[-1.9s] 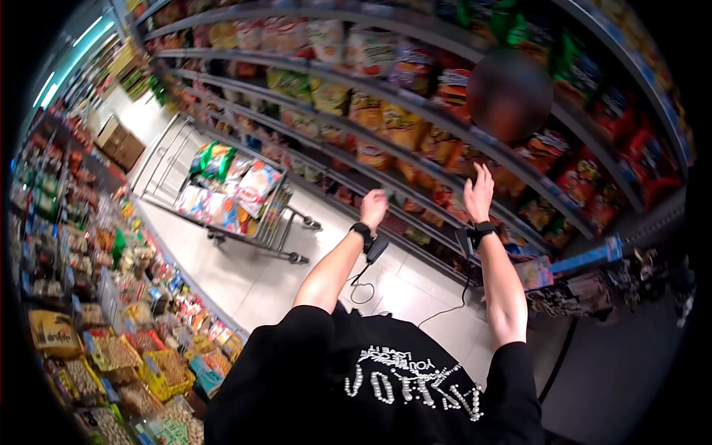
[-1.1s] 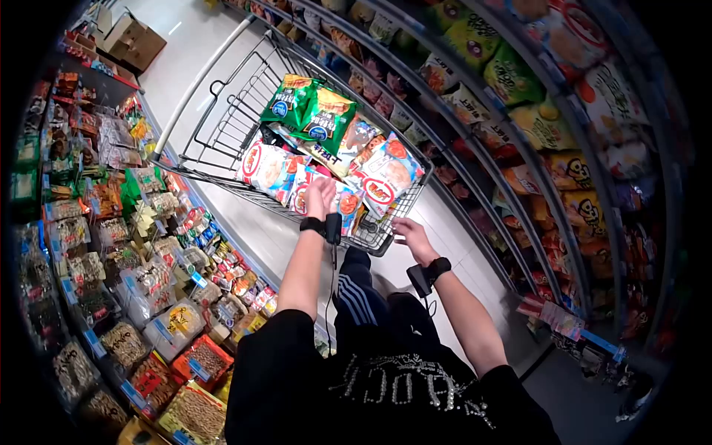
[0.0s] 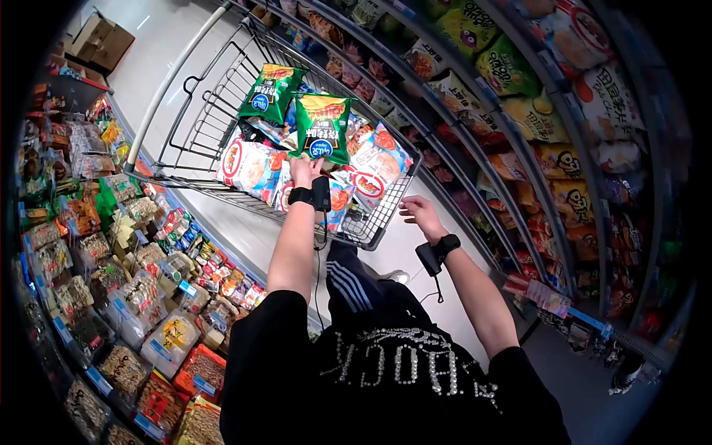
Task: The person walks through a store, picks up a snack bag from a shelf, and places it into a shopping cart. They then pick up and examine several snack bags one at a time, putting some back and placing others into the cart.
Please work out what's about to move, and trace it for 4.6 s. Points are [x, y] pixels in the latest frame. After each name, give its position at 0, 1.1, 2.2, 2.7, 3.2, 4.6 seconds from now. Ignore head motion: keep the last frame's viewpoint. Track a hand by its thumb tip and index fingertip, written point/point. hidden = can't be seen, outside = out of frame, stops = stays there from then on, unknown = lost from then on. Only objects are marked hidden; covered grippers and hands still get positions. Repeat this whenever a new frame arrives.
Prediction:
green barbecue chip bag: [322, 128] [559, 270] [572, 267] [572, 269] [575, 268] [648, 286]
left hand: [305, 149]/[302, 149] [568, 253]/[566, 256] [582, 255]/[578, 251] [583, 257]/[580, 255] [585, 253]/[581, 252] [652, 283]/[658, 265]
right hand: [408, 201]/[402, 199] [575, 277]/[571, 261] [575, 291]/[567, 274] [572, 289]/[567, 275] [578, 291]/[570, 275] [638, 304]/[649, 295]

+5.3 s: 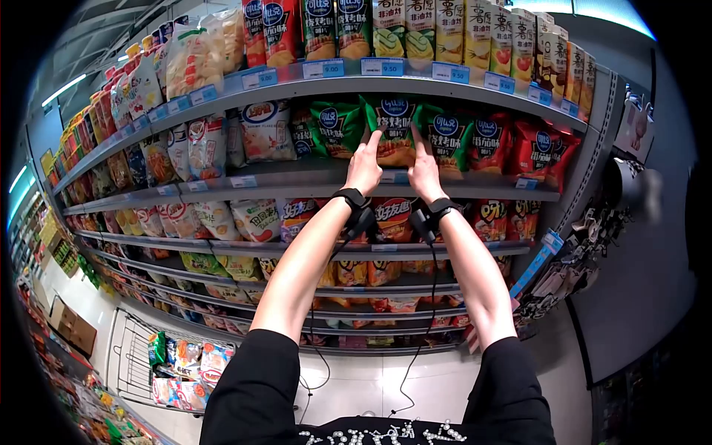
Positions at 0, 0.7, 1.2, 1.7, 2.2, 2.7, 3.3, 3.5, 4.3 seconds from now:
green barbecue chip bag: [393, 129] [320, 102] stops
green barbecue chip bag: [158, 348] [158, 348] [158, 348] [158, 348] [158, 349] [182, 371] [239, 393] [251, 405] [221, 395]
left hand: [372, 159]/[380, 128] [344, 255]/[335, 234] [224, 398]/[225, 394] [165, 370]/[167, 369] [160, 355]/[164, 356] [180, 386]/[183, 386] [226, 403]/[225, 406] [233, 411]/[231, 410] [182, 378]/[192, 371]
right hand: [417, 156]/[417, 120] [379, 254]/[376, 229] [277, 369]/[275, 357] [206, 382]/[208, 382] [232, 376]/[239, 373] [240, 379]/[247, 373] [255, 387]/[253, 386] [269, 397]/[266, 394] [245, 417]/[247, 403]

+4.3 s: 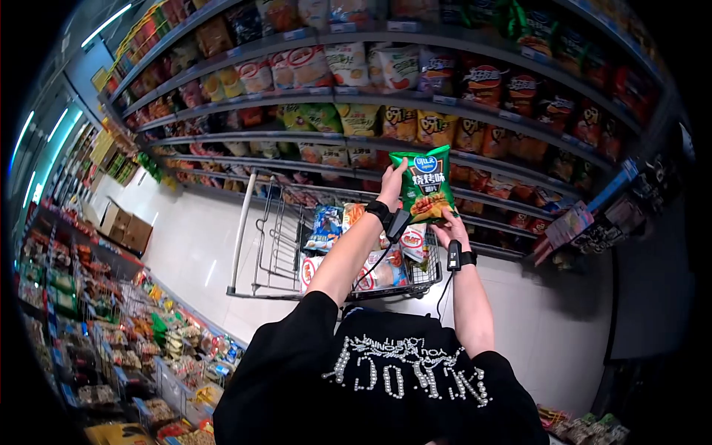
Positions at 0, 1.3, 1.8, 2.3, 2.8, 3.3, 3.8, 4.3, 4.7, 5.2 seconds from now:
green barbecue chip bag: [425, 185] [434, 182] [444, 188] [446, 187] [466, 134] [492, 10] [492, 14] [496, 19] stops
left hand: [405, 156]/[406, 158] [419, 166]/[425, 168] [424, 173]/[435, 174] [431, 173]/[439, 173] [469, 144]/[458, 120] [484, 16]/outside [465, 19]/[465, 4] [457, 40]/[452, 23] [403, 206]/[404, 202] [350, 253]/[353, 252]
right hand: [445, 206]/[442, 198] [458, 210]/[456, 200] [474, 215]/[465, 205] [473, 213]/[467, 203] [486, 157]/[486, 146] [511, 28]/outside [506, 30]/[500, 1] [491, 72]/[491, 45] [459, 179]/[463, 164] [422, 256]/[421, 252]

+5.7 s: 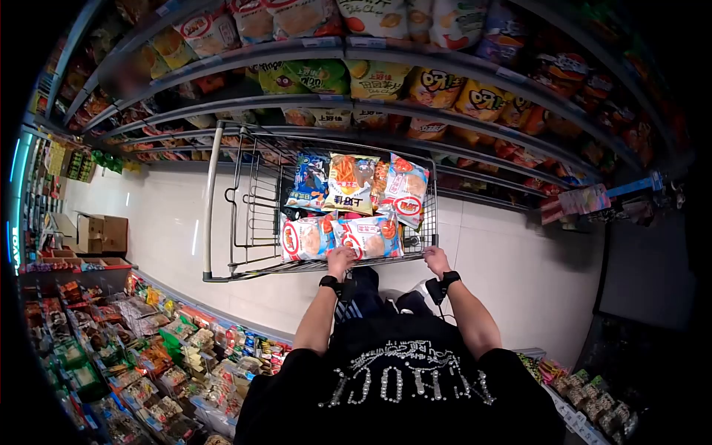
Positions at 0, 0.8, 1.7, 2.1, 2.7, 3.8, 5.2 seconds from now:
white and blue shrimp flakes bag: [367, 238] [355, 235] [416, 259] [416, 275] [424, 275] [425, 267] outside
left hand: [348, 249]/[349, 244] [342, 241]/[342, 239] [386, 239]/[383, 228] [383, 255]/[394, 248] [389, 262]/[408, 253] [392, 254]/[410, 245] outside
right hand: [426, 251]/[424, 249] [369, 234]/[370, 228] [435, 271]/[430, 260] [460, 285]/[442, 277] [461, 284]/[450, 276] [463, 277]/[453, 271] outside

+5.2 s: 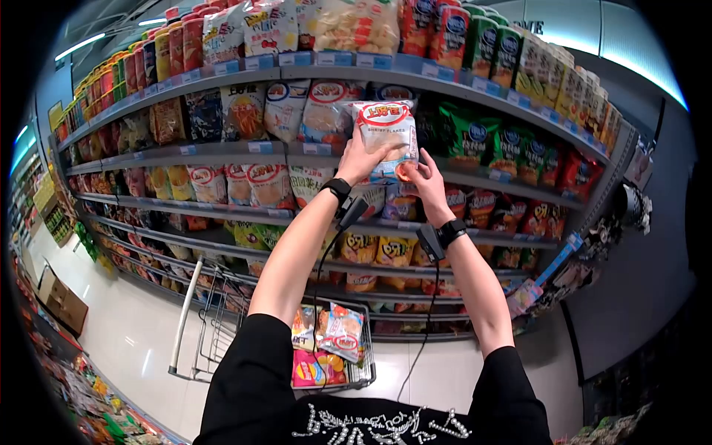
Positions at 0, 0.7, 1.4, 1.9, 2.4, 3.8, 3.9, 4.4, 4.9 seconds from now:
white and blue shrimp flakes bag: [385, 138] [395, 114] [398, 119] stops
white and blue shrimp flakes bag: [343, 330] [343, 330] [343, 330] [343, 330] [337, 321] [352, 327] [354, 329] [360, 335] [357, 334]
left hand: [387, 146]/[359, 118] [378, 130]/[379, 95] [328, 265]/[328, 256] [294, 352]/[297, 351] [278, 355]/[281, 355] [331, 336]/[337, 334] [332, 339]/[336, 336] [322, 336]/[327, 337] [320, 337]/[325, 338]
right hand: [409, 164]/[418, 149] [402, 140]/[412, 126] [362, 281]/[366, 268] [341, 369]/[344, 365] [332, 334]/[330, 336] [391, 320]/[380, 319] stops

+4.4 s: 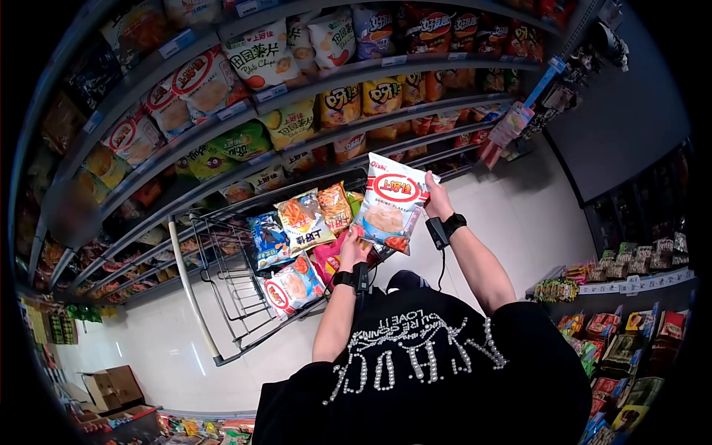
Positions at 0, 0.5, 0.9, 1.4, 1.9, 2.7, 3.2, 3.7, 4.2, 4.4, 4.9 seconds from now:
white and blue shrimp flakes bag: [393, 202] [389, 203] [390, 204] [391, 204] [392, 196] outside outside outside outside stops
left hand: [353, 224]/[357, 223] [350, 226]/[355, 226] [347, 225]/[356, 224] [343, 223]/[357, 223] [366, 226]/[361, 218] [272, 20]/[236, 15] outside outside outside outside [228, 5]/outside
right hand: [428, 169]/[416, 173] [425, 169]/[412, 173] [427, 170]/[413, 174] [430, 172]/[414, 176] [422, 158]/[408, 165] [299, 32]/outside outside outside outside outside outside

